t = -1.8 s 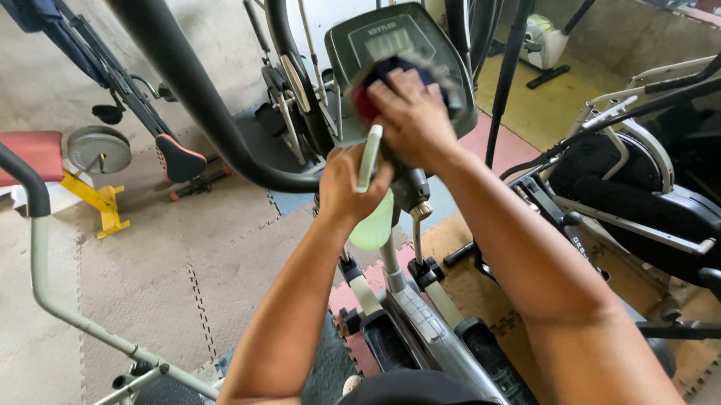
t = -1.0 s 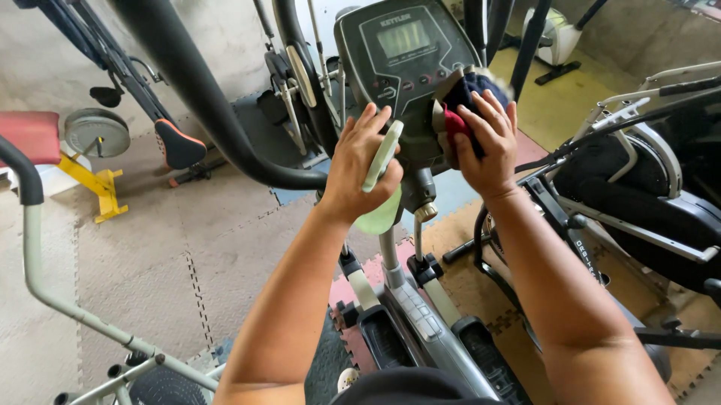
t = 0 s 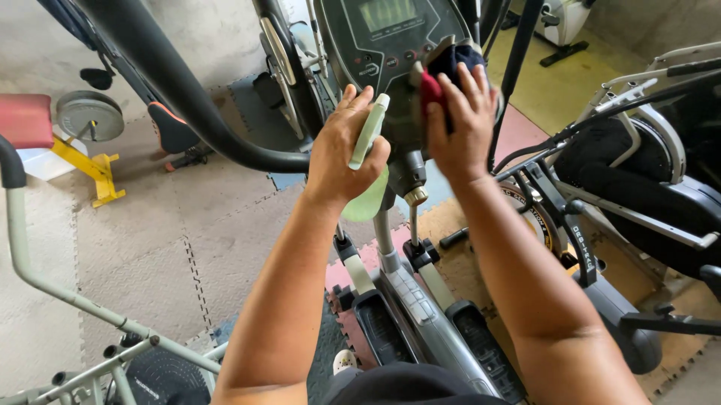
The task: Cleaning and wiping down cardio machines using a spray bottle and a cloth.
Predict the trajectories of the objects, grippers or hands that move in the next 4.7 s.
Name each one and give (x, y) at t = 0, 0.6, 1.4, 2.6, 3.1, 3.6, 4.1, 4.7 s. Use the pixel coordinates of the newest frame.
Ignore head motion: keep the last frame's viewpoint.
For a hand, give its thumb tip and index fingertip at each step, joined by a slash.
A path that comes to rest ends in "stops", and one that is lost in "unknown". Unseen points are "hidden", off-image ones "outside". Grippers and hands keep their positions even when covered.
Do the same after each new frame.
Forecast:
light green spray bottle: (366, 171) (368, 178) (371, 175) (372, 169) (369, 168) (369, 167) (337, 177) (328, 164)
navy, red and grey cloth: (448, 79) (431, 95) (436, 78) outside outside (326, 1) (353, 64) (318, 74)
left hand: (374, 138)/(380, 109) (378, 141)/(384, 107) (376, 142)/(380, 108) (382, 142)/(381, 107) (380, 146)/(376, 111) (378, 144)/(376, 107) (334, 152)/(333, 120) (325, 143)/(328, 122)
right hand: (435, 104)/(444, 75) (397, 141)/(400, 106) (410, 118)/(414, 74) (392, 9)/outside outside (317, 10)/outside (349, 129)/(337, 113) (328, 81)/(326, 72)

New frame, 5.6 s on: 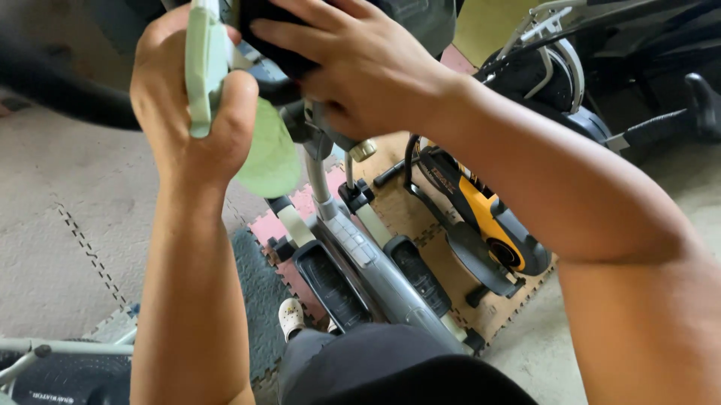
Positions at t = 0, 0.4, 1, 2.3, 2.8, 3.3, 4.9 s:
light green spray bottle: (246, 124) (255, 107) (246, 65) (246, 102) (228, 135) (237, 162) (271, 185)
navy, red and grey cloth: (287, 34) outside outside hidden (357, 44) hidden outside
left hand: (222, 88)/(227, 53) (241, 54)/(237, 12) outside (249, 48)/(241, 12) (231, 80)/(224, 45) (242, 108)/(225, 55) (280, 135)/(265, 101)
right hand: (331, 103)/(302, 90) outside outside unknown

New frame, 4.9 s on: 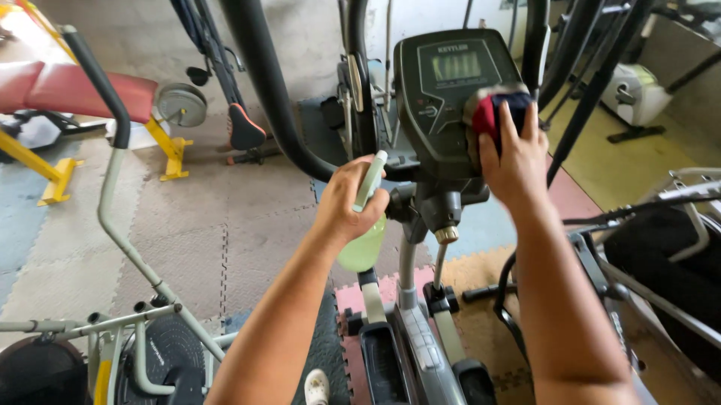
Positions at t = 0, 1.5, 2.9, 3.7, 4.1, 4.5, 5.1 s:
light green spray bottle: (364, 219) (297, 171) (248, 217) (272, 187) (267, 185) (269, 148) (313, 80)
navy, red and grey cloth: (498, 118) hidden (326, 183) (359, 226) (323, 222) (316, 176) (357, 116)
left hand: (379, 191)/(378, 171) (309, 163)/(315, 147) (261, 201)/(266, 183) (287, 181)/(301, 171) (283, 175)/(292, 162) (284, 138)/(290, 131) (325, 77)/(335, 70)
right hand: (481, 141)/(501, 107) (355, 54)/(359, 17) (327, 178)/(340, 161) (375, 206)/(381, 207) (335, 209)/(325, 214) (329, 164)/(323, 171) (365, 110)/(363, 110)

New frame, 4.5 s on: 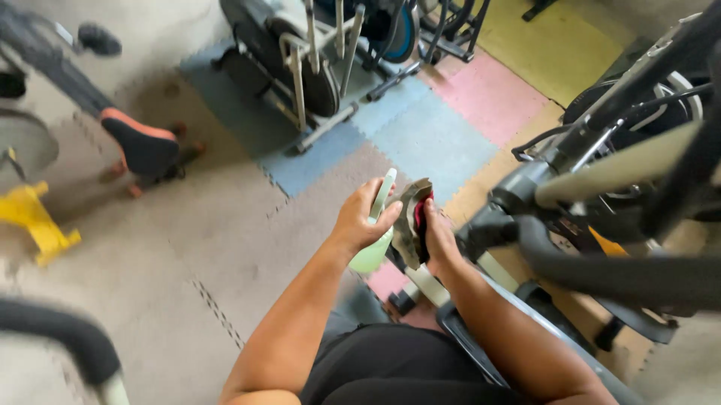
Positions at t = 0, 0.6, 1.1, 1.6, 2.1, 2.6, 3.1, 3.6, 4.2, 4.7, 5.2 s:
light green spray bottle: (375, 228) (376, 84) (448, 19) outside outside outside outside outside outside outside outside
navy, red and grey cloth: (413, 222) (423, 111) (503, 42) (629, 41) (633, 35) outside outside (713, 44) (684, 60) outside outside
left hand: (398, 207)/(390, 187) (401, 75)/(406, 57) (473, 14)/outside outside outside outside outside outside outside outside outside
right hand: (432, 200)/(416, 209) (440, 100)/(420, 97) (525, 33)/(505, 29) (656, 43)/(649, 33) (659, 43)/(667, 33) (716, 19)/outside outside (679, 50)/(712, 34) (668, 59)/(693, 52) outside outside

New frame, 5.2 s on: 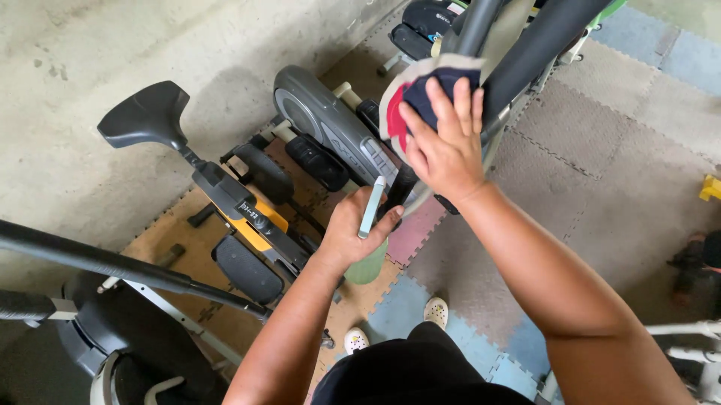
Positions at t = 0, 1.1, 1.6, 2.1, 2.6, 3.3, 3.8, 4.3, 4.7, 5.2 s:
light green spray bottle: (367, 236) (363, 230) (349, 242) (349, 240) (354, 244) (363, 240) (364, 242) (369, 233) (362, 249) (354, 272)
navy, red and grey cloth: (430, 99) (431, 96) (409, 143) (402, 199) (416, 123) (427, 132) (441, 108) (399, 211) (408, 136) (413, 180)
left hand: (398, 212)/(381, 202) (390, 216)/(381, 203) (375, 225)/(369, 213) (375, 225)/(370, 212) (381, 227)/(375, 219) (389, 226)/(383, 215) (388, 227)/(382, 217) (393, 219)/(385, 212) (380, 234)/(377, 214) (367, 259)/(358, 246)
right hand: (405, 145)/(398, 113) (403, 138)/(397, 116) (394, 181)/(391, 161) (386, 226)/(377, 213) (399, 144)/(440, 106) (416, 133)/(450, 109) (426, 101)/(466, 74) (387, 212)/(399, 191) (415, 157)/(410, 93) (389, 207)/(390, 197)

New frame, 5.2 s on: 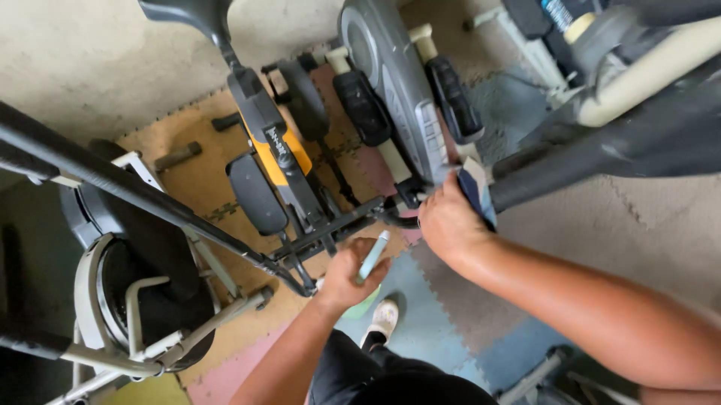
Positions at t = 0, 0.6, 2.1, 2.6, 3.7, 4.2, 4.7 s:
light green spray bottle: (367, 273) (357, 246) (335, 246) (350, 237) (366, 247) (363, 265) (431, 245)
navy, red and grey cloth: (473, 194) (413, 218) (383, 220) (425, 231) (668, 65) outside (678, 94)
left hand: (387, 265)/(382, 246) (368, 246)/(364, 233) (351, 240)/(351, 231) (369, 236)/(370, 221) (397, 251)/(401, 229) (405, 268)/(414, 241) (484, 251)/(492, 217)
right hand: (433, 214)/(438, 200) (385, 223)/(389, 217) (389, 210)/(398, 211) (427, 219)/(440, 212) (554, 105)/(623, 28) outside (618, 95)/outside

